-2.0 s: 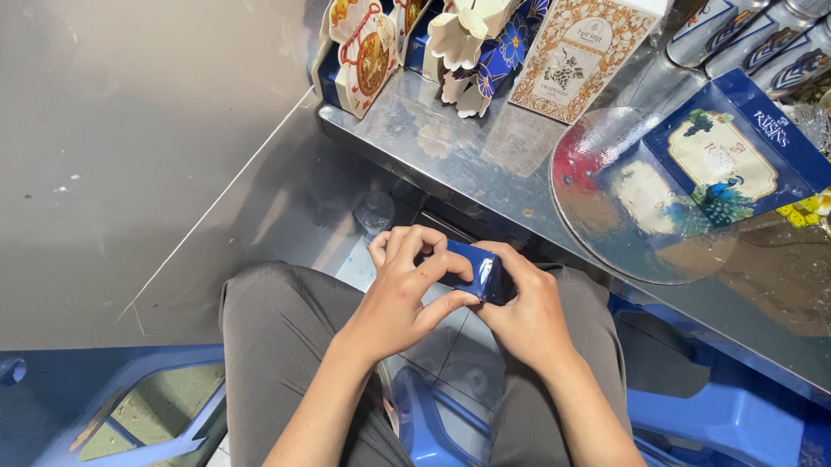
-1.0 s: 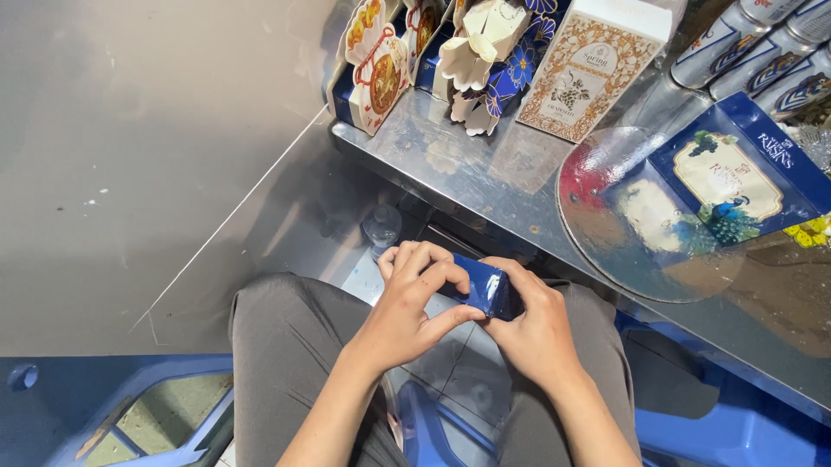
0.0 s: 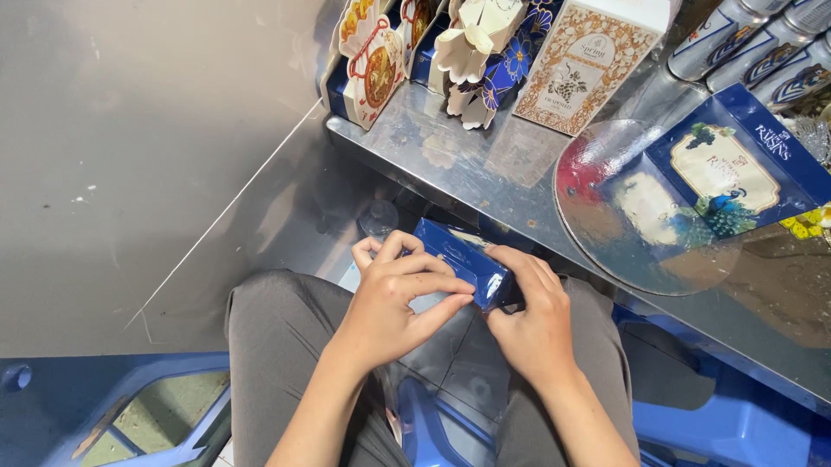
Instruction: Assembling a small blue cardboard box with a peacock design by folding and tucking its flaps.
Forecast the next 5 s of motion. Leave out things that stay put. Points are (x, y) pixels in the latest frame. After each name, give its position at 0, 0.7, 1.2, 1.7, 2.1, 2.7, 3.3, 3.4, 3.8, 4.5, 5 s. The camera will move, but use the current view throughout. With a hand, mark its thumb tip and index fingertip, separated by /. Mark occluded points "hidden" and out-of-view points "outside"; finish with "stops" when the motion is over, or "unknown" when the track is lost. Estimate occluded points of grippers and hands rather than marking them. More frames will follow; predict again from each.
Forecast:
left hand: (469, 296)/(468, 293) (435, 268)/(436, 277) (471, 303)/(466, 299) (464, 287)/(456, 289) (424, 253)/(422, 259) (462, 281)/(466, 277) (427, 256)/(427, 263) (449, 274)/(444, 270) (464, 280)/(460, 282) (456, 273)/(455, 277) (432, 261)/(435, 269)

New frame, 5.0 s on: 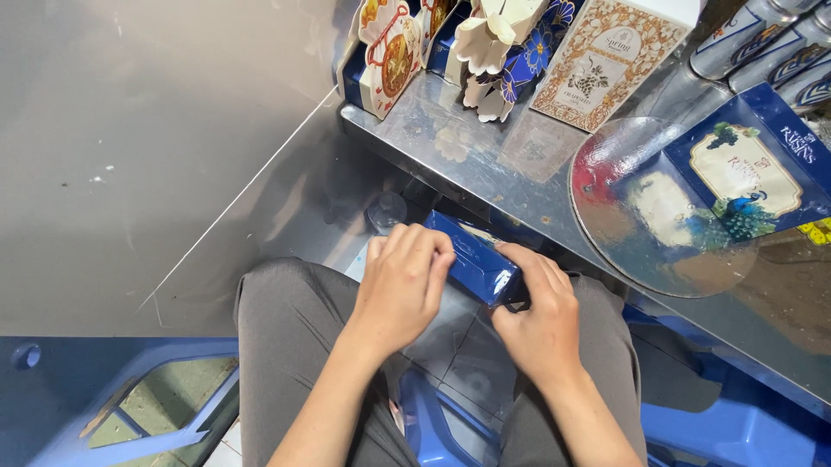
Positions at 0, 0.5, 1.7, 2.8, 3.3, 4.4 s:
blue peacock cardboard box: (475, 261) (482, 255) (463, 250) (466, 252) (467, 265) (460, 278)
left hand: (446, 254)/(448, 263) (470, 287)/(445, 262) (488, 301)/(440, 271) (444, 255)/(436, 247) (450, 278)/(451, 270) (469, 302)/(458, 237)
right hand: (492, 293)/(500, 250) (485, 288)/(510, 246) (499, 297)/(490, 250) (491, 298)/(487, 248) (471, 295)/(482, 239) (464, 297)/(478, 249)

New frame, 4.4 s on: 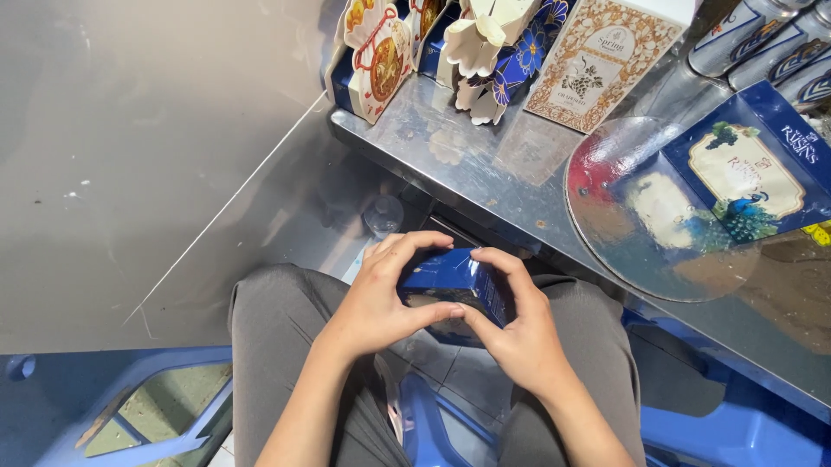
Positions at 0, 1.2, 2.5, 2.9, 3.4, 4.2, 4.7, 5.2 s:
blue peacock cardboard box: (454, 288) (452, 281) (451, 279) (453, 281) (454, 282) (448, 286) (445, 288) (445, 319)
left hand: (464, 313)/(452, 246) (454, 296)/(449, 244) (464, 298)/(451, 246) (464, 297)/(452, 246) (464, 298)/(452, 247) (464, 300)/(453, 250) (461, 300)/(451, 253) (456, 317)/(454, 273)
right hand: (460, 307)/(473, 257) (461, 298)/(475, 249) (473, 290)/(506, 295) (470, 292)/(503, 293) (471, 294)/(495, 301) (470, 293)/(488, 298) (465, 292)/(481, 300) (467, 306)/(478, 302)

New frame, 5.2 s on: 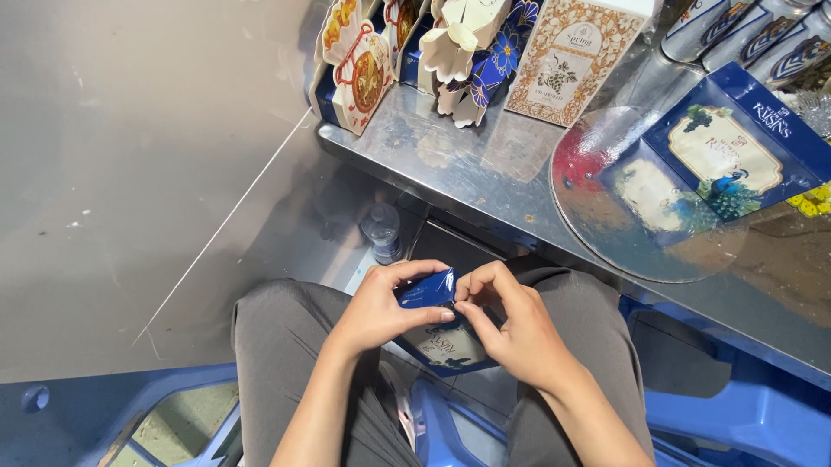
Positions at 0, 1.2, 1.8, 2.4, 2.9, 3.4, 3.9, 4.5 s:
blue peacock cardboard box: (441, 319) (445, 285) (486, 283) (489, 279) (472, 260) (486, 278) (477, 303) (472, 321)
left hand: (453, 316)/(448, 273) (418, 290)/(409, 246) (425, 293)/(421, 234) (436, 291)/(433, 240) (451, 259)/(450, 231) (485, 305)/(476, 256) (476, 308)/(472, 279) (484, 312)/(476, 298)
right hand: (461, 304)/(472, 300) (518, 267)/(537, 282) (597, 267)/(642, 271) (497, 317)/(505, 265) (517, 294)/(537, 269) (499, 302)/(524, 287) (488, 321)/(504, 309) (475, 324)/(516, 324)

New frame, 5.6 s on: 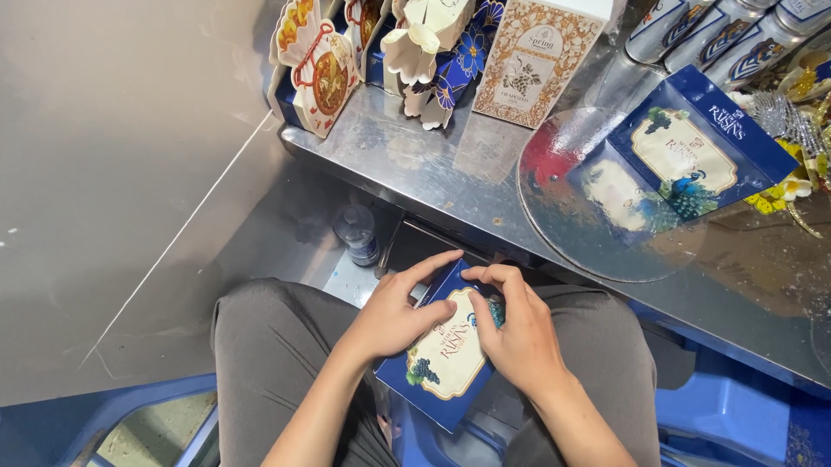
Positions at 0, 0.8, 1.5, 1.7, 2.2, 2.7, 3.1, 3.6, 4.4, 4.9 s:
blue peacock cardboard box: (444, 342) (454, 344) (452, 345) (455, 345) (458, 348) (453, 346) (457, 347) (457, 348) (455, 348) (462, 308)
left hand: (449, 306)/(463, 255) (463, 309)/(463, 257) (460, 310)/(456, 262) (462, 307)/(457, 259) (463, 309)/(460, 261) (463, 308)/(456, 261) (468, 307)/(461, 259) (474, 312)/(466, 263) (467, 312)/(464, 264) (446, 317)/(449, 238)
right hand: (473, 297)/(482, 281) (474, 283)/(495, 268) (469, 281)/(478, 280) (470, 279)/(479, 283) (471, 274)/(477, 287) (468, 277)/(473, 285) (470, 271)/(479, 278) (475, 272)/(480, 284) (480, 286)/(473, 285) (537, 265)/(526, 257)

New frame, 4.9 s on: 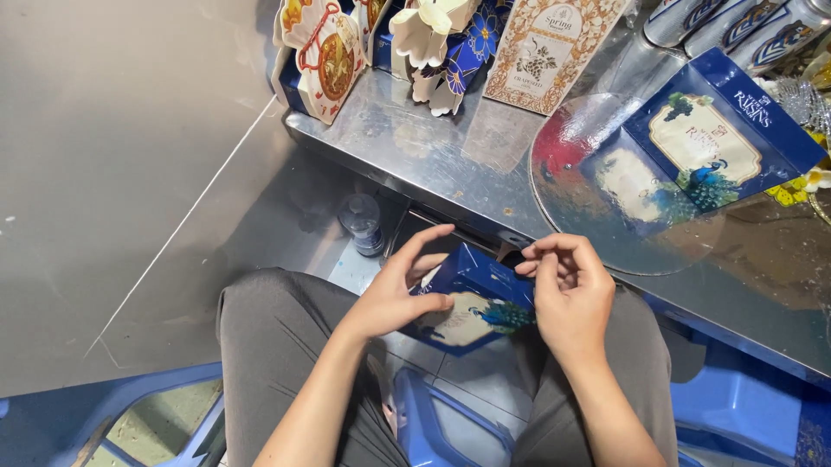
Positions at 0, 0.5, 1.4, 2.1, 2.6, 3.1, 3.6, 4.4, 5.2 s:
blue peacock cardboard box: (470, 298) (462, 274) (443, 256) (433, 261) (441, 260) (435, 258) (430, 257) (432, 259) (420, 248)
left hand: (453, 308)/(456, 227) (436, 289)/(439, 234) (455, 278)/(454, 257) (447, 285)/(463, 264) (454, 284)/(463, 261) (450, 280)/(461, 257) (443, 283)/(463, 263) (444, 277)/(448, 253) (441, 296)/(461, 277)
right hand: (548, 255)/(537, 247) (496, 269)/(508, 254) (491, 274)/(510, 271) (485, 280)/(490, 294) (494, 279)/(500, 296) (487, 275)/(498, 289) (482, 278)/(483, 286) (488, 276)/(497, 288) (501, 261)/(520, 245)

